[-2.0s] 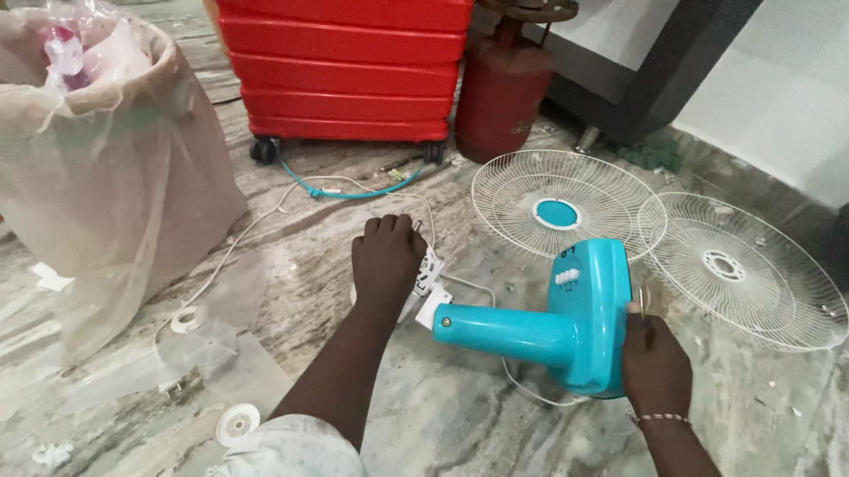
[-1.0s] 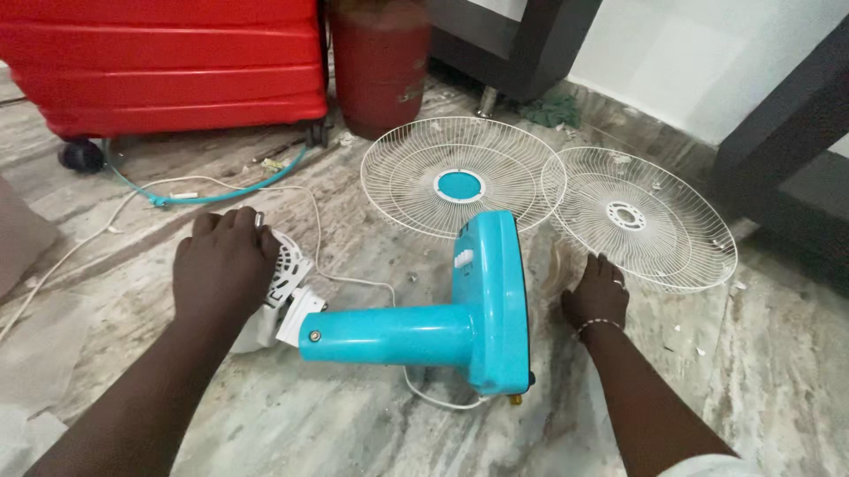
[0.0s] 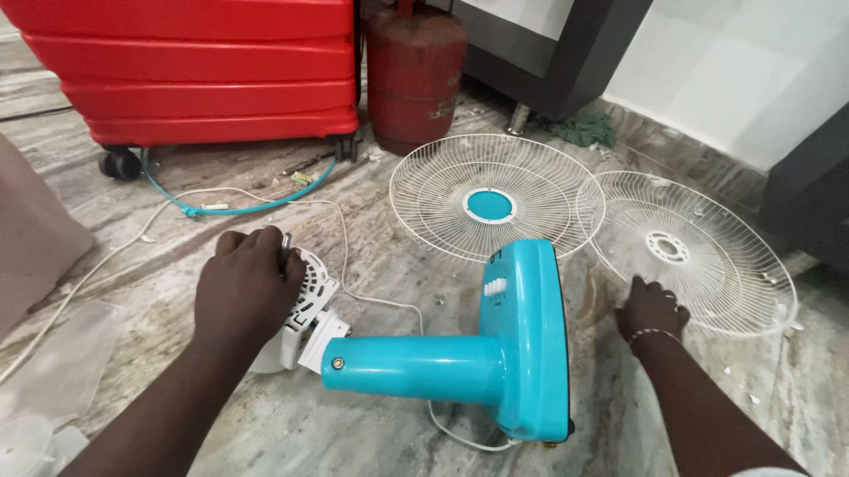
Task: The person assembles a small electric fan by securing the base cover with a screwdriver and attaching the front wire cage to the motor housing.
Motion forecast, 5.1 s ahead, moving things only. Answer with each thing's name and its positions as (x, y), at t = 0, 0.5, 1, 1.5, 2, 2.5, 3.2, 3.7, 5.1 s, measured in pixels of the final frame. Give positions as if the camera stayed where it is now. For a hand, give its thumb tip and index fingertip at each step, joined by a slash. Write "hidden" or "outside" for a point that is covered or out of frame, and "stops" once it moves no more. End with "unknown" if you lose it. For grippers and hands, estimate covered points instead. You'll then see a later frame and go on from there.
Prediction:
white wire rear fan grille with open hub: (667, 248) (700, 285) (715, 123) (195, 269) (190, 300) (238, 301) (277, 284) (262, 286) (318, 276)
turquoise fan body with white motor: (440, 368) (432, 358) (450, 354) (443, 366) (442, 372) (435, 373) (425, 374) (418, 378) (428, 386)
left hand: (295, 257)/(277, 259) (290, 265)/(273, 253) (314, 289)/(278, 233) (323, 325)/(292, 250) (332, 334)/(317, 261) (332, 332)/(319, 263) (319, 336)/(307, 272) (318, 335)/(308, 274) (327, 315)/(318, 267)
right hand: (617, 309)/(638, 282) (652, 308)/(662, 310) (673, 253)/(687, 231) outside/(265, 460) outside/(264, 462) outside/(352, 451) (264, 287)/(321, 255) (247, 316)/(290, 266) (463, 274)/(455, 267)

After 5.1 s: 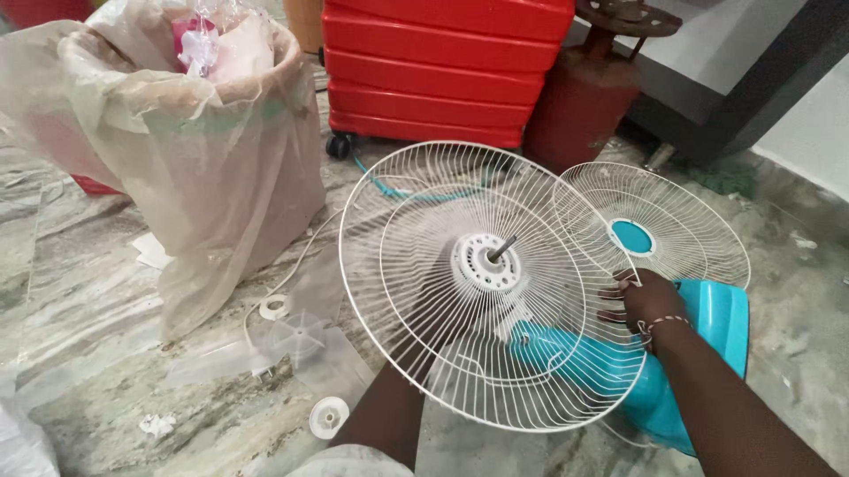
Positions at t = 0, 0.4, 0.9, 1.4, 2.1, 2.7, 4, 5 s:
left hand: (511, 291)/(507, 252) (509, 290)/(507, 254) (507, 288)/(506, 255) (504, 287)/(502, 256) (486, 285)/(486, 259) (487, 284)/(486, 262) (456, 278)/(457, 263) (280, 304)/(279, 305)
right hand: (623, 282)/(612, 275) (623, 277)/(613, 276) (609, 285)/(621, 285) (609, 278)/(620, 258) (612, 294)/(614, 281) (578, 278)/(603, 239) (479, 290)/(499, 252) (473, 291)/(490, 249)

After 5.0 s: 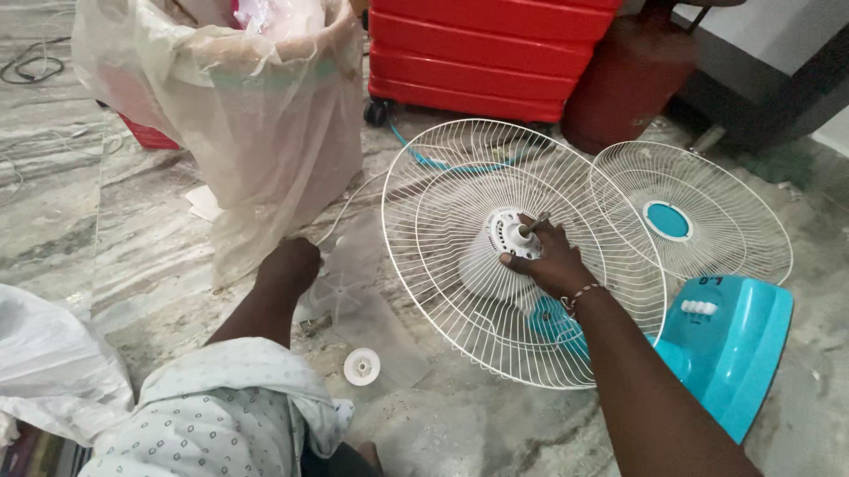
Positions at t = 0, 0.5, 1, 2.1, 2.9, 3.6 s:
white plastic locking ring nut: hidden hidden (296, 171) (528, 230) (526, 225) (521, 231)
left hand: (312, 262)/(311, 263) (323, 286)/(313, 275) (313, 173)/(285, 171) (529, 248)/(529, 213) (519, 247)/(510, 198) (504, 215)/(515, 205)
right hand: (501, 260)/(521, 220) (499, 260)/(520, 220) (495, 256)/(519, 224) (500, 265)/(520, 221) (510, 259)/(534, 237) (501, 256)/(523, 226)

